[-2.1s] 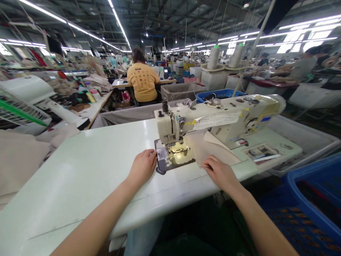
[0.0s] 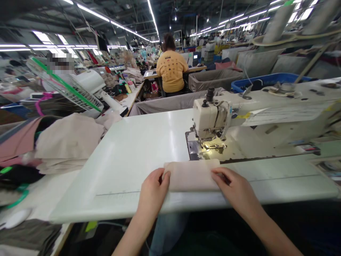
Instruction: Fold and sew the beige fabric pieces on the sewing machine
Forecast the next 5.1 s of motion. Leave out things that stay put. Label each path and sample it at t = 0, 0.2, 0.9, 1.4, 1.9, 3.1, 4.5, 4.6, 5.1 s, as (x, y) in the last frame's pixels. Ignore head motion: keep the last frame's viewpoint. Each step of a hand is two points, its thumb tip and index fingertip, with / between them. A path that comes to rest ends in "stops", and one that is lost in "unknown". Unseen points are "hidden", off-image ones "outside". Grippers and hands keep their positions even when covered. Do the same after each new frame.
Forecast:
beige fabric piece: (192, 176) (191, 177) (192, 178) (192, 177) (192, 177) (191, 175) (194, 149) (195, 150) (194, 146)
small dark thread snips: (224, 178) (226, 182) (229, 182) (229, 181) (229, 181) (226, 176) (207, 170) (208, 170) (208, 167)
left hand: (167, 173)/(168, 178) (167, 174)/(168, 180) (166, 174)/(170, 176) (167, 174)/(171, 175) (167, 173)/(172, 175) (169, 171)/(170, 173) (195, 141)/(197, 133) (196, 141)/(197, 134) (196, 145)/(195, 147)
right hand: (214, 175)/(212, 175) (215, 177)/(213, 177) (216, 179)/(216, 179) (216, 179)/(216, 179) (215, 177)/(215, 176) (218, 172)/(214, 174) (205, 168)/(203, 164) (205, 168)/(203, 164) (205, 165)/(204, 164)

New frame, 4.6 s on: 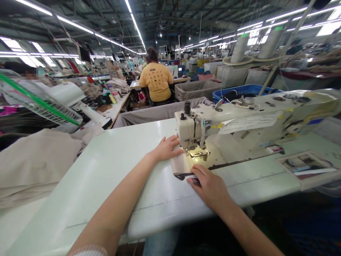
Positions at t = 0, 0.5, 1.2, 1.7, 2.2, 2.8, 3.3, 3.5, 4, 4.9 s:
beige fabric piece: (181, 160) (180, 157) (178, 144) (178, 144) (178, 144) (163, 162) (164, 172) (164, 169) (162, 154) (161, 155)
small dark thread snips: (194, 181) (194, 177) (191, 168) (192, 169) (193, 170) (198, 174) (197, 182) (196, 179) (193, 168) (196, 173)
left hand: (182, 151)/(183, 143) (182, 156)/(181, 158) (184, 163)/(188, 162) (183, 163)/(188, 159) (183, 163)/(189, 158) (189, 177)/(188, 172) (192, 186)/(196, 178) (190, 182)/(194, 175) (186, 162)/(188, 162) (185, 162)/(187, 159)
right hand: (191, 179)/(190, 175) (191, 175)/(191, 175) (190, 166)/(186, 162) (192, 169)/(187, 164) (192, 170)/(187, 164) (196, 173)/(191, 165) (198, 181)/(191, 173) (196, 177)/(190, 170) (192, 168)/(188, 164) (197, 172)/(192, 167)

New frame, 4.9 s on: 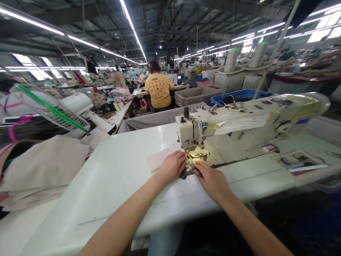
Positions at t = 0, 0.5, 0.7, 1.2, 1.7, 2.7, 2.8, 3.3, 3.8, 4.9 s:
beige fabric piece: (164, 156) (166, 183) (175, 178) (176, 176) (173, 177) (177, 178) (177, 178) (178, 178) (175, 178) (167, 168)
small dark thread snips: (198, 172) (205, 174) (210, 174) (206, 189) (208, 188) (202, 179) (202, 179) (199, 182) (205, 198) (199, 180)
left hand: (186, 162)/(189, 159) (172, 167)/(179, 168) (163, 165)/(162, 165) (161, 169)/(158, 168) (183, 171)/(189, 162) (177, 177)/(174, 159) (178, 182)/(174, 158) (179, 186)/(174, 158) (184, 182)/(186, 168) (190, 170)/(193, 161)
right hand: (198, 172)/(194, 167) (204, 171)/(200, 168) (208, 172)/(201, 166) (211, 190)/(198, 187) (210, 189)/(198, 184) (195, 184)/(194, 162) (195, 185)/(194, 162) (196, 186)/(193, 162) (208, 196)/(197, 195) (199, 179)/(193, 178)

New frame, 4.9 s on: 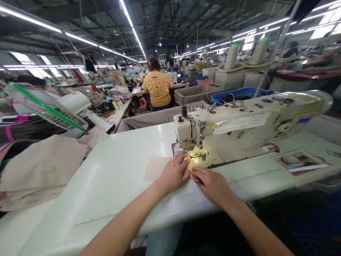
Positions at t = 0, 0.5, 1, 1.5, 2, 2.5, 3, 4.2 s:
beige fabric piece: (165, 168) (164, 166) (167, 166) (166, 154) (164, 152) (183, 186) (190, 185) (187, 169)
small dark thread snips: (197, 180) (197, 179) (198, 181) (193, 167) (195, 170) (199, 179) (199, 184) (201, 171)
left hand: (189, 170)/(191, 161) (188, 169)/(191, 160) (190, 180)/(194, 178) (186, 164)/(188, 166) (184, 162)/(189, 157) (187, 178)/(186, 179) (190, 183)/(191, 181) (185, 167)/(189, 162)
right hand: (197, 179)/(192, 178) (197, 178)/(191, 176) (200, 180)/(190, 173) (193, 166)/(188, 165) (195, 170)/(187, 165) (197, 177)/(191, 172) (199, 183)/(193, 179) (203, 170)/(198, 164)

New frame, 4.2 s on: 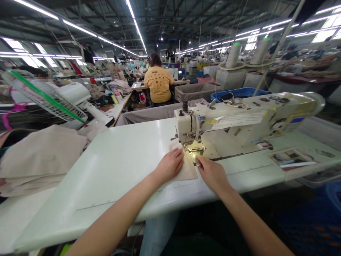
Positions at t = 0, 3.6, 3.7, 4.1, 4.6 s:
stack of beige fabric pieces: hidden hidden hidden (135, 194) (181, 205)

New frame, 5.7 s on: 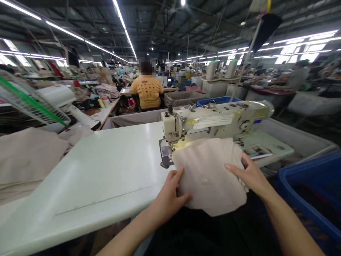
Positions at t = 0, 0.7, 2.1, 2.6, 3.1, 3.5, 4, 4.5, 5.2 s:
stack of beige fabric pieces: (209, 175) (212, 150) stops
beige fabric piece: hidden hidden (206, 152) (203, 160) (162, 186) (159, 171) (157, 173) (157, 173) (158, 176)
small dark thread snips: hidden (244, 144) (215, 165) (236, 174) (188, 188) (186, 175) (183, 171) (181, 170) (184, 171)
left hand: (189, 195)/(185, 167) (197, 164)/(192, 150) (194, 160)/(197, 156) (182, 174)/(193, 164) (129, 200)/(145, 191) (139, 173)/(137, 185) (138, 175)/(139, 180) (136, 180)/(136, 163) (135, 181)/(142, 176)
right hand: (226, 164)/(229, 153) (233, 140)/(242, 135) (208, 161)/(205, 165) (236, 169)/(219, 160) (188, 186)/(175, 185) (175, 178)/(173, 167) (175, 170)/(174, 170) (175, 169)/(173, 170) (174, 171)/(175, 173)

